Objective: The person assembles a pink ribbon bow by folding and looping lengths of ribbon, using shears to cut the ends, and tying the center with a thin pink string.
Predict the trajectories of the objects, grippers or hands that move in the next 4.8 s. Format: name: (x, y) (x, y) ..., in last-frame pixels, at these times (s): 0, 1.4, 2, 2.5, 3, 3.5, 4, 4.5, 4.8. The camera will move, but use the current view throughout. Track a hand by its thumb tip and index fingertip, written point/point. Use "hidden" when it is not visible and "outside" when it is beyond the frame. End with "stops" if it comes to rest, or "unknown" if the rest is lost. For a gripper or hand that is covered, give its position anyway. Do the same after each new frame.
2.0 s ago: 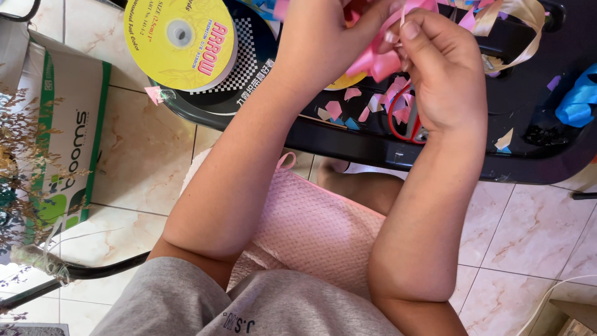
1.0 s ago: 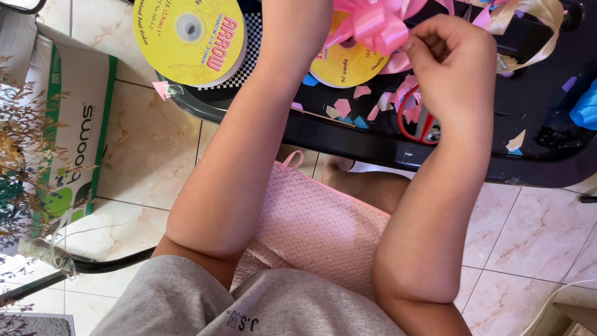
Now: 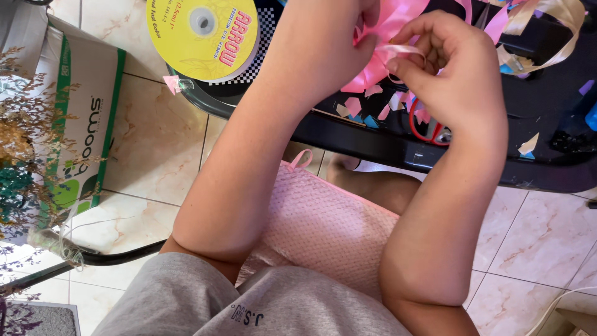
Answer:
pink ribbon bow: (382, 42) (388, 40) (399, 51) (433, 47) (437, 38) (427, 30) (406, 19) (391, 21) (391, 21)
left hand: (356, 45)/(363, 28) (317, 33)/(316, 32) (358, 1)/(377, 33) outside/(393, 27) (415, 34)/(412, 6) (402, 47)/(408, 41) outside outside outside
right hand: (394, 64)/(399, 43) (454, 40)/(460, 50) (454, 61)/outside (484, 48)/(480, 40) (471, 55)/(463, 18) (444, 26)/(451, 23) outside (432, 26)/(446, 34) (426, 30)/(431, 37)

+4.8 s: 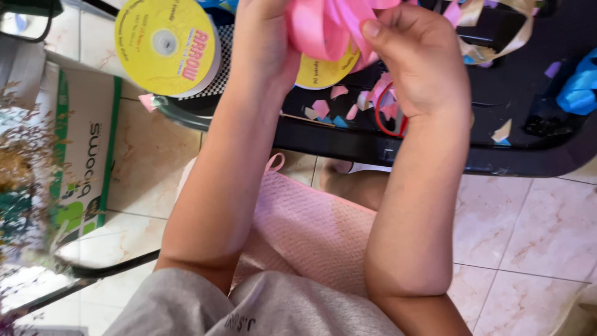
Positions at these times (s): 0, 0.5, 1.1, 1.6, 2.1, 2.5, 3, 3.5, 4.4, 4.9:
pink ribbon bow: (331, 21) (290, 23) (320, 48) (317, 48) (314, 57) (306, 55) (314, 48) (325, 43) (313, 91) (323, 98)
left hand: outside (246, 18)/(223, 5) (320, 15)/outside (298, 38)/outside (303, 30)/outside (296, 35)/(309, 19) (310, 59)/(315, 21) (311, 46)/(308, 23) (333, 56)/(319, 55) (345, 58)/(337, 71)
right hand: (364, 26)/(370, 31) (346, 9)/outside (343, 7)/outside (356, 16)/outside (345, 18)/outside (348, 33)/(368, 7) (352, 36)/(383, 3) (365, 35)/(401, 3) (350, 30)/(352, 49) (369, 32)/(374, 53)

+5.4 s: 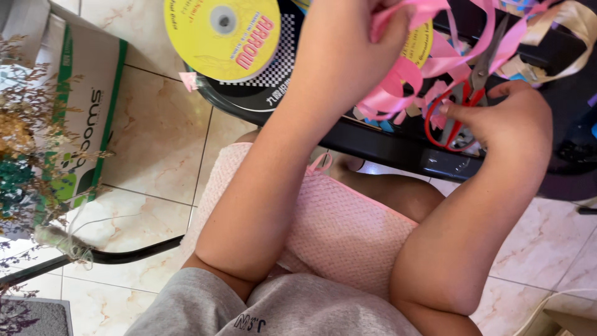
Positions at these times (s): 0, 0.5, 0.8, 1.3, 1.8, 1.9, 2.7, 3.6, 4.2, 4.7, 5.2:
pink ribbon bow: (396, 65) (363, 78) (366, 77) (354, 73) (352, 82) (353, 80) (345, 73) (405, 71) (429, 76) (378, 120) hidden
red and grey scissors: (468, 95) (544, 58) (509, 47) (431, 85) (427, 95) (429, 95) (431, 99) (481, 86) (478, 74) stops
left hand: (395, 16)/(370, 30) (386, 31)/(356, 45) (386, 19)/(352, 30) (360, 16)/(325, 15) (344, 29)/(319, 32) (313, 60)/(296, 62) (283, 74)/(274, 77) (407, 10)/(409, 12) (459, 27)/(439, 44) (465, 63)/(436, 86) (363, 24)/outside
right hand: (445, 107)/(490, 102) (552, 76)/(549, 48) (522, 74)/(500, 10) (493, 151)/(410, 63) (475, 132)/(407, 94) (472, 130)/(407, 97) (441, 123)/(408, 79) (468, 86)/(483, 78) (501, 28)/(488, 16) (401, 113)/(402, 95) outside

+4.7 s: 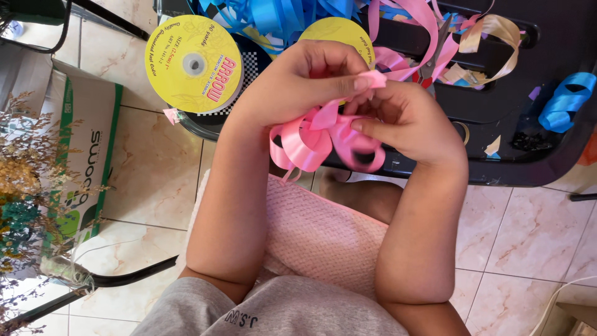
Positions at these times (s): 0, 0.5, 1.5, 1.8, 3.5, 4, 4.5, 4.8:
yellow spool of thin pink ribbon with blue lettering: hidden hidden hidden (531, 29) (262, 76) (292, 88) (361, 40) (356, 56)
left hand: (375, 80)/(361, 99) (314, 52)/(311, 28) (361, 90)/(365, 60) (369, 76)/(376, 40) (262, 26)/(295, 33) (278, 27)/(321, 17) (321, 9)/(332, 1) (343, 41)/(340, 34)
right hand: (353, 123)/(351, 108) outside outside (531, 87)/(543, 51) unknown

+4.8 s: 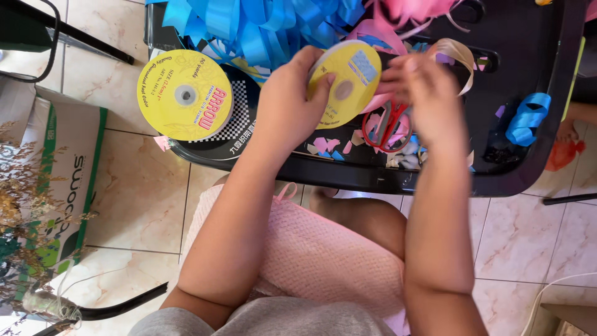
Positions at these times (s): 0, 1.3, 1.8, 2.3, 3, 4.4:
yellow spool of thin pink ribbon with blue lettering: (342, 86) (338, 85) (314, 100) (337, 121) (326, 104) (328, 106)
thin pink ribbon strand: hidden (427, 68) (476, 99) (426, 97) (436, 74) (410, 92)
left hand: (330, 73)/(326, 67) (310, 52)/(315, 65) (318, 59)/(299, 74) (353, 85)/(332, 85) (335, 65)/(314, 76) (328, 63)/(315, 75)
right hand: (410, 60)/(397, 64) (454, 81)/(445, 92) outside/(591, 149) (406, 89)/(398, 90) (458, 79)/(450, 75) (427, 86)/(414, 76)

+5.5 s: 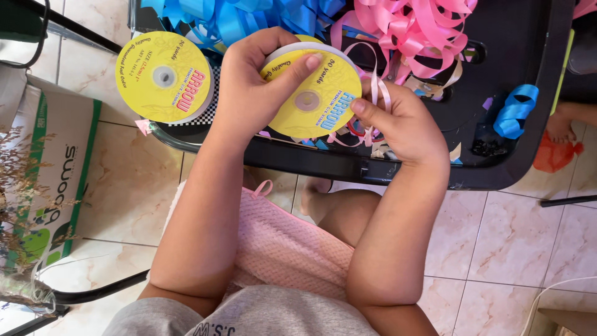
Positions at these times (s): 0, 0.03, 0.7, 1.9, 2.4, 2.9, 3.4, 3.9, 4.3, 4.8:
yellow spool of thin pink ribbon with blue lettering: (308, 95) (309, 96) (295, 85) (275, 52) (288, 82) (294, 85) stops
thin pink ribbon strand: (376, 86) (377, 86) (429, 68) (483, 72) (390, 68) (447, 74) (368, 83) (348, 71) (340, 68) (338, 69)
left hand: (316, 54)/(303, 67) (317, 54)/(304, 68) (286, 34)/(280, 54) (240, 8)/(239, 32) (270, 46)/(266, 37) (333, 67)/(327, 69) (365, 85)/(350, 109) (294, 26)/(297, 53) (284, 24)/(286, 53) (284, 23)/(288, 52)
right hand: (351, 103)/(342, 89) (351, 102)/(342, 90) (445, 70)/(417, 96) (472, 71)/(468, 77) (413, 68)/(393, 66) (551, 80)/(511, 88) (367, 99)/(370, 93) (383, 106)/(382, 102) (322, 108)/(320, 104) (308, 105)/(305, 106)

